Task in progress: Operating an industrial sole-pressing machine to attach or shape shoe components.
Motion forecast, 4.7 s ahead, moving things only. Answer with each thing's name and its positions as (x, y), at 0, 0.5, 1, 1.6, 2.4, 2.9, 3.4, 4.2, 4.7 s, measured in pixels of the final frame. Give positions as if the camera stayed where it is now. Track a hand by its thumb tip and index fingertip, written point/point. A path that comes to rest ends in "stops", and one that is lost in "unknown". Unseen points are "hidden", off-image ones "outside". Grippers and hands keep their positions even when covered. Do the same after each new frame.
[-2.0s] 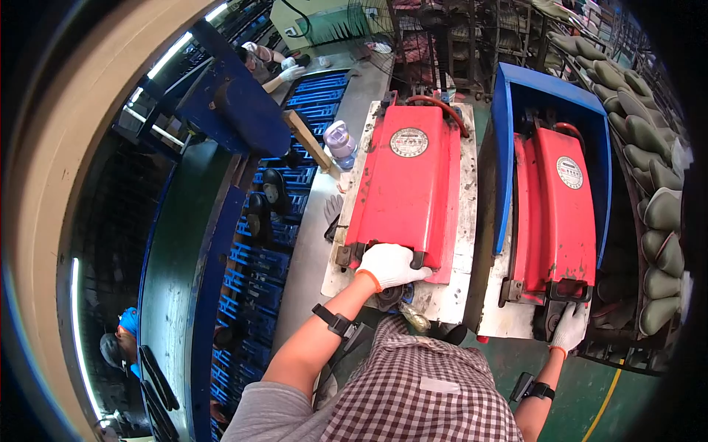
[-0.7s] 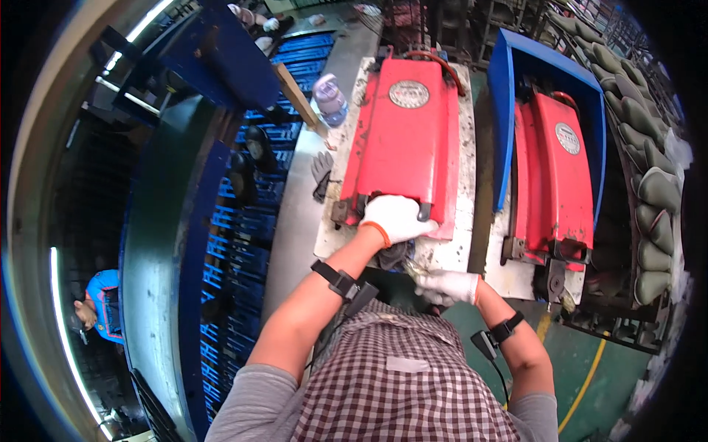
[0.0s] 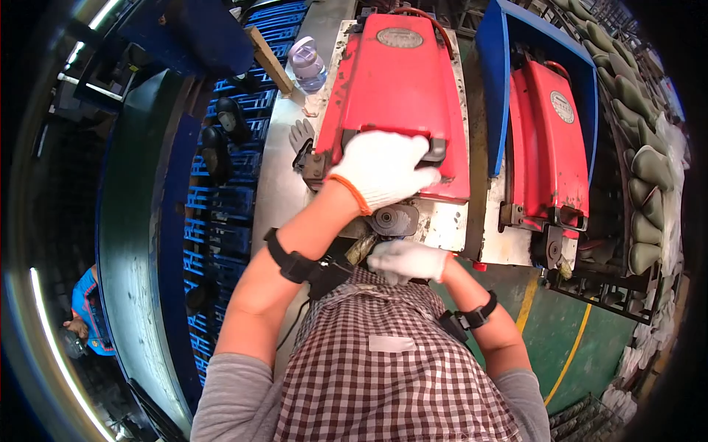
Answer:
red press lid with grey round label: (396, 99) (441, 25) (394, 19) stops
black leather shoe on a last: hidden (394, 102) (368, 164) (303, 209) (228, 210) (207, 185) (207, 185) hidden hidden
black leather shoe on a last: hidden hidden hidden hidden hidden hidden (200, 285) (293, 180) (395, 113)
left hand: (434, 176)/(409, 163) (368, 38)/outside (291, 153)/(306, 133) (283, 202)/(274, 167) (220, 198)/(222, 203) (209, 229)/(195, 243) (212, 292)/(229, 293) (273, 222)/(292, 195) (246, 69)/(199, 22)
right hand: (370, 257)/(379, 270) (371, 145)/(395, 103) (456, 185)/(414, 173) (415, 214)/(378, 202) (382, 213)/(380, 197) (386, 211)/(379, 200) (394, 210)/(387, 202) (323, 222)/(328, 173) (377, 129)/(404, 99)

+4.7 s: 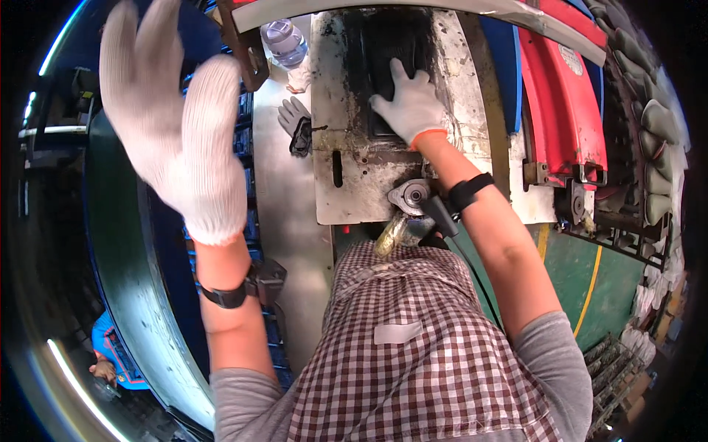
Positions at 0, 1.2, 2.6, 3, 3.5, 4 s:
red press lid with grey round label: (465, 9) (404, 67) (392, 64) stops
metal latch lever with taped handle: (402, 213) (402, 213) (429, 212) stops
left hand: (222, 52)/(137, 10) (440, 164)/(421, 154) (442, 171)/(409, 165) stops
right hand: (379, 98)/(403, 61) (398, 227)/(371, 227) (578, 192)/(576, 193) (575, 196)/(572, 198) stops

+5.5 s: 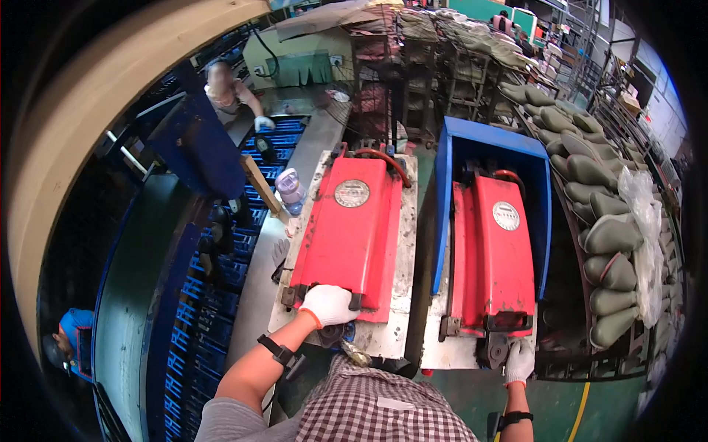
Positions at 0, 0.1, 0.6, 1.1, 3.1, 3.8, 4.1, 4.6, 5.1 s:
chipped red press lid with white round label: (494, 254) (494, 254) (494, 254) (524, 252) (541, 185) stops
black leather shoe on a last: hidden hidden hidden hidden (308, 311) (228, 287) (220, 283) stops
black leather shoe on a last: hidden hidden hidden hidden (195, 369) (195, 369) (195, 369) (207, 368) (237, 359)
left hand: (360, 314)/(341, 308) (359, 315)/(340, 306) (425, 315)/(433, 292) (539, 291)/(552, 282) (302, 332)/(322, 311) (217, 292)/(205, 292) (222, 300)/(201, 301) (185, 361)/(196, 361) (232, 372)/(243, 363)
right hand: (518, 342)/(519, 342) (517, 342)/(519, 341) (481, 373)/(503, 356) (494, 318)/(507, 304) (343, 337)/(342, 303) (389, 355)/(376, 341) (394, 355)/(380, 341) (401, 355)/(388, 341) (389, 351)/(378, 339)

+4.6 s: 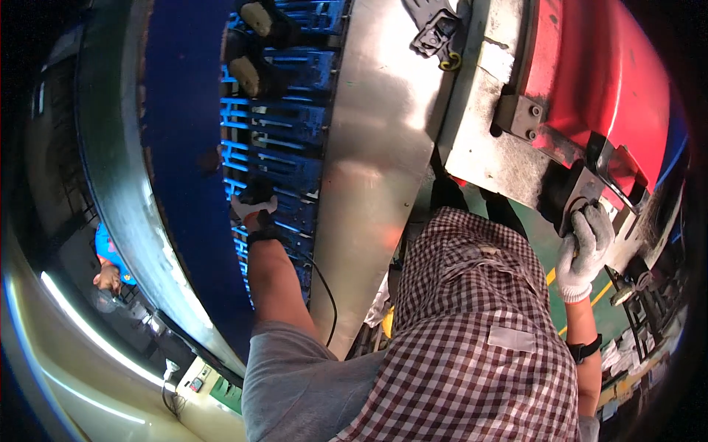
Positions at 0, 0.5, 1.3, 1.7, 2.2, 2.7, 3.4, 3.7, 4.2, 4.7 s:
chipped red press lid with white round label: hidden hidden hidden hidden hidden (654, 126) (675, 154) stops
black leather shoe on a last: (258, 193) (307, 201) hidden (682, 185) hidden hidden hidden hidden hidden hidden
left hand: (228, 196)/(243, 186) (300, 222)/(314, 192) unknown

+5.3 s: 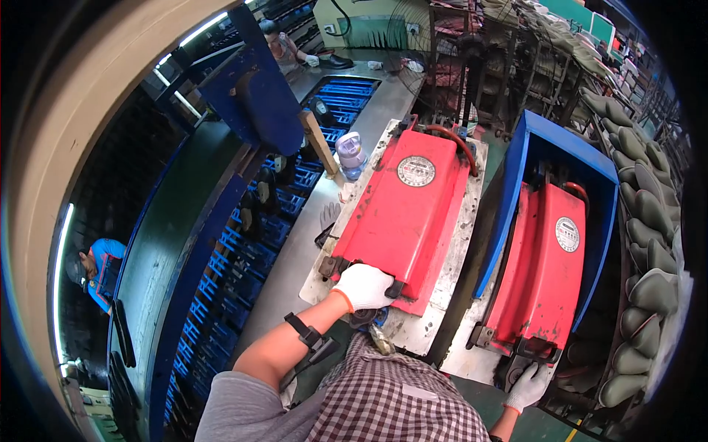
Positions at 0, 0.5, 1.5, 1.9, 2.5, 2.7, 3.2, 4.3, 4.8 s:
left hand: (393, 299)/(380, 288) (393, 299)/(380, 289) (392, 297)/(378, 286) (390, 303)/(375, 290) (393, 302)/(373, 287) (392, 303)/(366, 286) (390, 290)/(362, 284) (397, 298)/(369, 285) (398, 298)/(374, 284)

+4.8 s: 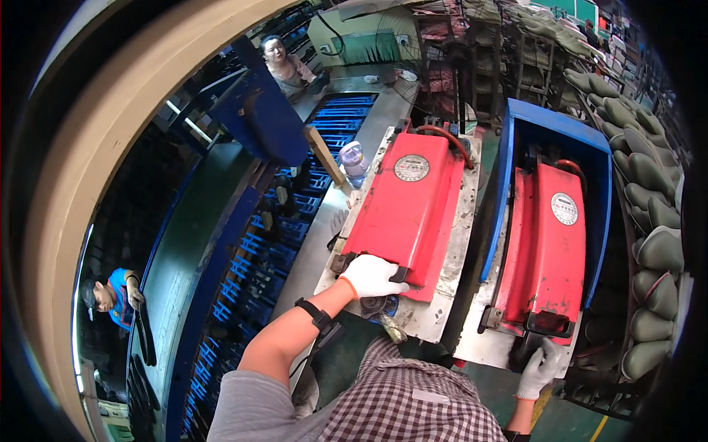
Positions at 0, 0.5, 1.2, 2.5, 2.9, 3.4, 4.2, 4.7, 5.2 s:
red press lid with grey round label: (405, 212) (405, 212) (405, 212) (397, 165) (401, 153) (401, 153) (401, 153) (401, 153) hidden
metal latch lever with taped handle: (383, 316) (382, 314) (377, 315) (348, 311) stops
black leather shoe on a last: hidden hidden hidden (414, 241) (386, 283) (397, 315) (310, 280) (264, 252) (277, 255)
left hand: (405, 287)/(382, 277) (404, 288)/(387, 279) (404, 289)/(387, 279) (339, 247)/(338, 205) (313, 236)/(325, 224) (341, 275)/(345, 248) (286, 269)/(292, 265) (262, 252)/(251, 251) (231, 320)/(235, 324)
right hand: (542, 350)/(545, 342) (383, 329)/(391, 331) (377, 329)/(379, 338) (400, 242)/(425, 218) (410, 303)/(402, 277) (425, 337)/(407, 308) (370, 293)/(374, 278) (378, 302)/(377, 287) (389, 301)/(387, 287)

